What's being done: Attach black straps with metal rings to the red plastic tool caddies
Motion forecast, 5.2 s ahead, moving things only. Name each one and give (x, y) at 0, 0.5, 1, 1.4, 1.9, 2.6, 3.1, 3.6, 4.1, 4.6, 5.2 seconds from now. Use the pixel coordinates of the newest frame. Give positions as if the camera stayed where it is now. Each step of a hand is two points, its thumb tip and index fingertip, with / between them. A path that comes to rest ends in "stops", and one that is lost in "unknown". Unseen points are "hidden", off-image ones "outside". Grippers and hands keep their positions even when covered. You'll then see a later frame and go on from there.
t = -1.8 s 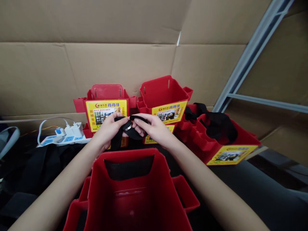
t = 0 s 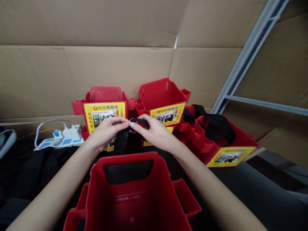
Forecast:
black strap with metal rings: (131, 128) (132, 129) (133, 129) (134, 131) (133, 130) (127, 121) (131, 128) (131, 132) (131, 131) (131, 133) (136, 127)
left hand: (131, 123)/(130, 124) (132, 122)/(130, 125) (132, 120)/(130, 119) (133, 126)/(131, 125) (130, 126)/(129, 125) (110, 114)/(106, 112) (115, 132)/(114, 126) (132, 132)/(125, 133) (127, 131)/(118, 131) (130, 136)/(124, 131) (116, 131)/(114, 132)
right hand: (133, 123)/(136, 125) (134, 123)/(138, 128) (133, 123)/(141, 122) (133, 124)/(134, 123) (127, 136)/(130, 124) (133, 128)/(137, 123) (131, 132)/(133, 125) (129, 140)/(131, 128) (133, 140)/(130, 125) (132, 134)/(129, 135) (152, 124)/(149, 123)

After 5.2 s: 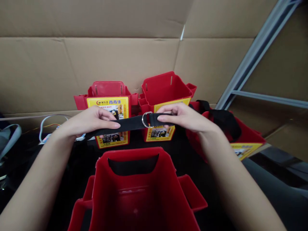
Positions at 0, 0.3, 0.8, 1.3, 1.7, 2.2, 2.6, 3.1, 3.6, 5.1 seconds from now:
red plastic tool caddy with yellow label: (136, 191) (136, 191) (136, 191) (136, 191) (136, 191) (136, 191) (136, 206) (139, 211) (139, 211) hidden
black strap with metal rings: (140, 122) (143, 122) (150, 116) (113, 113) (107, 114) (132, 142) (131, 144) (116, 160) (122, 171) hidden
left hand: (119, 126)/(117, 127) (141, 130)/(139, 131) (143, 129)/(129, 126) (110, 96)/(96, 99) (107, 94)/(99, 84) (136, 191)/(140, 208) (146, 207)/(143, 211) outside (98, 146)/(112, 140) unknown
right hand: (157, 119)/(154, 118) (147, 104)/(143, 102) (163, 96)/(158, 95) (130, 153)/(121, 132) (140, 133)/(138, 138) (170, 158)/(161, 158) (159, 211)/(166, 217) (149, 164)/(123, 153) (141, 181)/(127, 192) unknown

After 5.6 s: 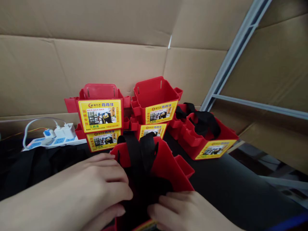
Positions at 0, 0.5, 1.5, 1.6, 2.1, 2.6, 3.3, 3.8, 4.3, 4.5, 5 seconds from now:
red plastic tool caddy with yellow label: (147, 183) (135, 162) (215, 88) (221, 82) (200, 93) (198, 96) (201, 101) (200, 103) stops
black strap with metal rings: (141, 167) (132, 145) (228, 64) (236, 57) (201, 76) (202, 81) (196, 84) (197, 87) stops
left hand: (126, 196)/(137, 204) (120, 181)/(118, 179) (123, 187)/(135, 183) (122, 188)/(135, 183) (122, 188)/(135, 182) (122, 189)/(136, 182) (122, 190)/(135, 182) (122, 193)/(135, 183) (120, 185)/(126, 164) stops
right hand: (157, 219)/(155, 216) (138, 180)/(135, 170) unknown

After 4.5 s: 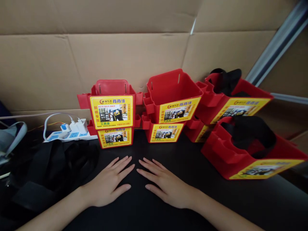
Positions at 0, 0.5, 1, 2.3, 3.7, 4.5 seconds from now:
red plastic tool caddy with yellow label: (173, 98) (173, 98) (173, 98) (173, 98) (144, 164) (146, 172)

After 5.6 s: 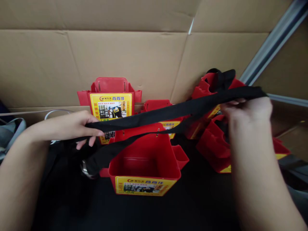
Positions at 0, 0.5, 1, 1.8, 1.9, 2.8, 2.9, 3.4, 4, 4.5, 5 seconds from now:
red plastic tool caddy with yellow label: (143, 162) (143, 162) (143, 162) (143, 162) (143, 162) (143, 162) (143, 162) (142, 157) (135, 162) stops
black strap with metal rings: (164, 114) (145, 146) (152, 116) (154, 137) (149, 144) (151, 138) (149, 136) (177, 131) (174, 140) (172, 143) (172, 144)
left hand: (101, 126)/(95, 136) (125, 120)/(123, 129) unknown
right hand: (242, 77)/(231, 89) (165, 117)/(156, 99) (201, 109)/(174, 94) (160, 149)/(145, 113) (145, 154)/(128, 129) (148, 152)/(134, 118) (151, 137)/(134, 123) (166, 120)/(159, 123) (158, 126)/(154, 128) (156, 128)/(152, 129) (154, 130)/(149, 129)

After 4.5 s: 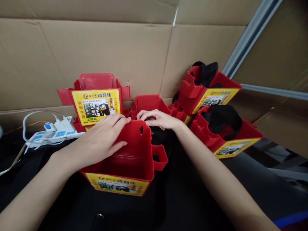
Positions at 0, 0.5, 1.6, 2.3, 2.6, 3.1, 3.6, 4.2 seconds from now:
right hand: (145, 123)/(142, 124) (143, 125)/(138, 124) (142, 129)/(139, 127) (145, 131)/(143, 129) (144, 128)/(142, 126) (144, 128)/(142, 126) (143, 129)/(141, 126) (141, 131)/(137, 127)

